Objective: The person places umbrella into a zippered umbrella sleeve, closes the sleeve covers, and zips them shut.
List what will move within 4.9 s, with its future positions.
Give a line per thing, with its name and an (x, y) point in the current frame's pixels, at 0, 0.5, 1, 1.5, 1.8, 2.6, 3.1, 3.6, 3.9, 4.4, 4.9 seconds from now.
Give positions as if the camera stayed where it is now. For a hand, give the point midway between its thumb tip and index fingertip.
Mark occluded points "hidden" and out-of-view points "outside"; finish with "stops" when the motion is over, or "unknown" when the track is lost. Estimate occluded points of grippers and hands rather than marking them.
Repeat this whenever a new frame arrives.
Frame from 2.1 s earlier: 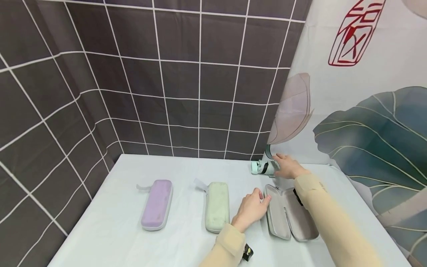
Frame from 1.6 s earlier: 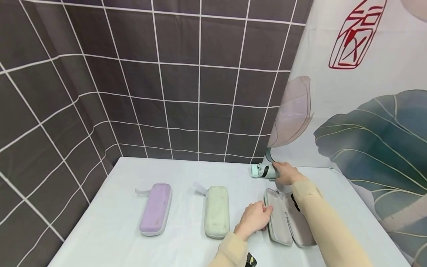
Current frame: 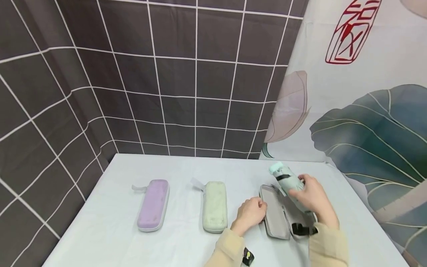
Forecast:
mint green folded umbrella: (291, 187) (301, 211) (301, 216) (299, 213) (298, 211) (298, 210) (298, 210) hidden hidden hidden hidden
light green zippered umbrella case: (287, 212) (287, 212) (287, 212) (287, 212) (287, 212) (287, 209) (289, 209) (296, 208) (299, 208) stops
left hand: (267, 209) (265, 208) (265, 209) (265, 209) (264, 209) (267, 207) (276, 206) (298, 205) (305, 211) (310, 210) (304, 205)
right hand: (299, 186) (311, 210) (309, 218) (308, 213) (307, 209) (309, 201) (313, 207) (313, 208) (313, 208) (315, 205) (313, 202)

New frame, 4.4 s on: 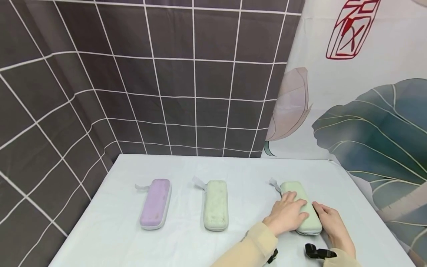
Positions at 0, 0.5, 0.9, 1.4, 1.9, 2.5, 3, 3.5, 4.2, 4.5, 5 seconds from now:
light green zippered umbrella case: (300, 208) (300, 208) (300, 208) (300, 208) (301, 208) (298, 208) (293, 206) (289, 204) stops
left hand: (312, 209) (305, 204) (288, 200) (286, 208) (285, 208) (282, 212) (277, 212) (270, 210) (264, 207) stops
right hand: (317, 204) (315, 201) (308, 196) (304, 203) (306, 205) (303, 204) (299, 209) (294, 207) (292, 210) (288, 205) (290, 205)

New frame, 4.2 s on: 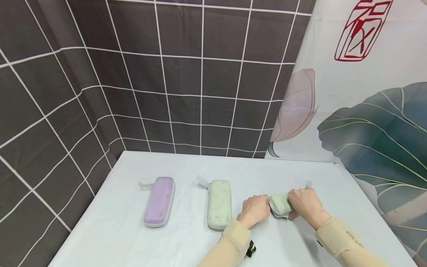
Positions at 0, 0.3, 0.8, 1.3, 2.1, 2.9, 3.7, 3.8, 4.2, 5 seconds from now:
left hand: (269, 207) (269, 208) (270, 209) (270, 210) (270, 210) (268, 208) (276, 212) (276, 212) (276, 211) (283, 216)

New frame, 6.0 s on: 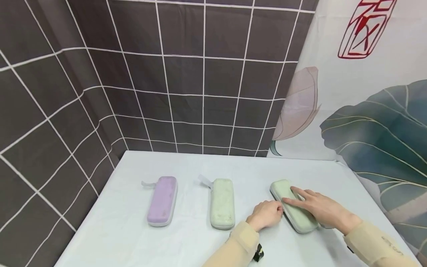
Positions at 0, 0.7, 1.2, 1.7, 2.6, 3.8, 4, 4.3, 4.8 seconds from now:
left hand: (285, 215) (283, 214) (282, 216) (276, 219) (272, 219) (273, 216) (273, 215) (272, 213) (270, 204)
right hand: (305, 205) (301, 204) (300, 207) (297, 208) (296, 207) (293, 207) (295, 206) (302, 205) (298, 206)

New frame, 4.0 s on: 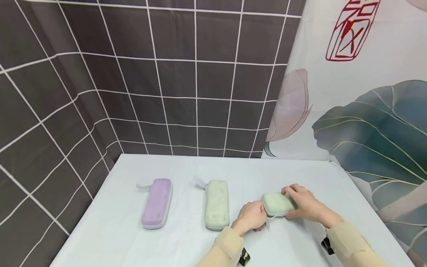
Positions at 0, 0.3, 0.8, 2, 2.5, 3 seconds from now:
left hand: (266, 215) (265, 212) (263, 204) (268, 199) (271, 197) unknown

